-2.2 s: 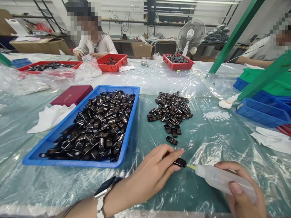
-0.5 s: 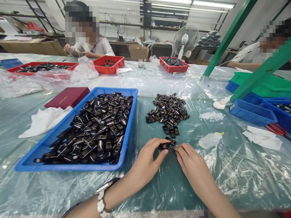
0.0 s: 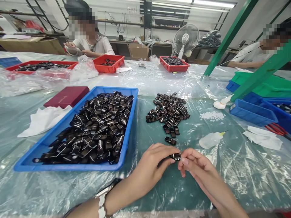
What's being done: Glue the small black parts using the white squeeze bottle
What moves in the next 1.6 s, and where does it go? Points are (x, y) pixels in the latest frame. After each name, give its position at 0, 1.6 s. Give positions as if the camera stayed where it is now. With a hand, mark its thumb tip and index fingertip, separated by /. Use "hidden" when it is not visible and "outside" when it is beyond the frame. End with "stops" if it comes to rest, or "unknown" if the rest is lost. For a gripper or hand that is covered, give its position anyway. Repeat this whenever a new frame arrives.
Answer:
white squeeze bottle with yellow nozzle: (211, 140) (206, 147)
small glossy black part: (173, 157) (170, 148)
left hand: (173, 159)/(183, 154) (173, 148)/(180, 143)
right hand: (182, 156)/(181, 163) (202, 152)/(204, 141)

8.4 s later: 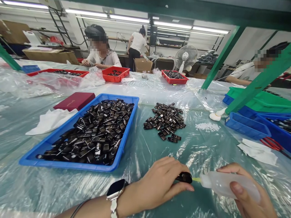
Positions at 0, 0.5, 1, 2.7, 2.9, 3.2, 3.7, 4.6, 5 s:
white squeeze bottle with yellow nozzle: hidden hidden (233, 184) (235, 186) (235, 187) (236, 188) (237, 187) (217, 157) (210, 154)
small glossy black part: (183, 177) (184, 182) (186, 172) (188, 174) (188, 174) (188, 173) (190, 178) (167, 143) (166, 143)
left hand: (198, 194)/(190, 179) (196, 194)/(188, 182) (184, 173)/(192, 167) (189, 181)/(194, 170) (189, 180)/(194, 170) (189, 180)/(194, 169) (191, 185)/(196, 173) (167, 145)/(169, 142) (166, 144)/(171, 139)

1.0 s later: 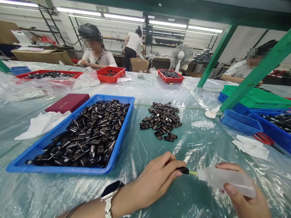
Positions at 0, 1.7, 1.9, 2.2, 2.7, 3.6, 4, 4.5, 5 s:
white squeeze bottle with yellow nozzle: (226, 181) (228, 183) (228, 184) (229, 184) (230, 184) (211, 155) (205, 152) stops
small glossy black part: (181, 171) (183, 173) (183, 173) (183, 172) (185, 177) (163, 143) (161, 142) (169, 151) (174, 158)
left hand: (179, 173)/(187, 166) (184, 180)/(189, 168) (184, 179)/(189, 169) (184, 179)/(189, 168) (185, 184)/(191, 172) (163, 145)/(165, 141) (161, 144)/(166, 139) (168, 154)/(174, 147) (172, 160)/(180, 153)
right hand: (222, 174)/(218, 170) (230, 175)/(220, 174) (228, 178)/(221, 175) (228, 177)/(220, 175) (234, 179)/(222, 173) (210, 156)/(212, 150) (192, 164)/(199, 159) (171, 154)/(164, 156) (187, 158)/(183, 161)

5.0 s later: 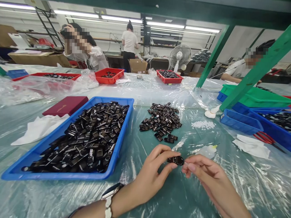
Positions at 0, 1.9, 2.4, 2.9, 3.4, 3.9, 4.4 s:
small glossy black part: (176, 160) (180, 169) (182, 172) stops
left hand: (174, 163)/(181, 156) (180, 172)/(188, 164) (182, 176)/(187, 165) stops

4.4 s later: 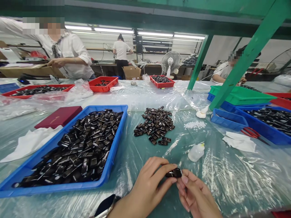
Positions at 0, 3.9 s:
small glossy black part: (174, 173) (156, 151)
left hand: (174, 177)/(178, 167) (152, 154)/(158, 154)
right hand: (180, 172)/(180, 181) (199, 159)/(211, 139)

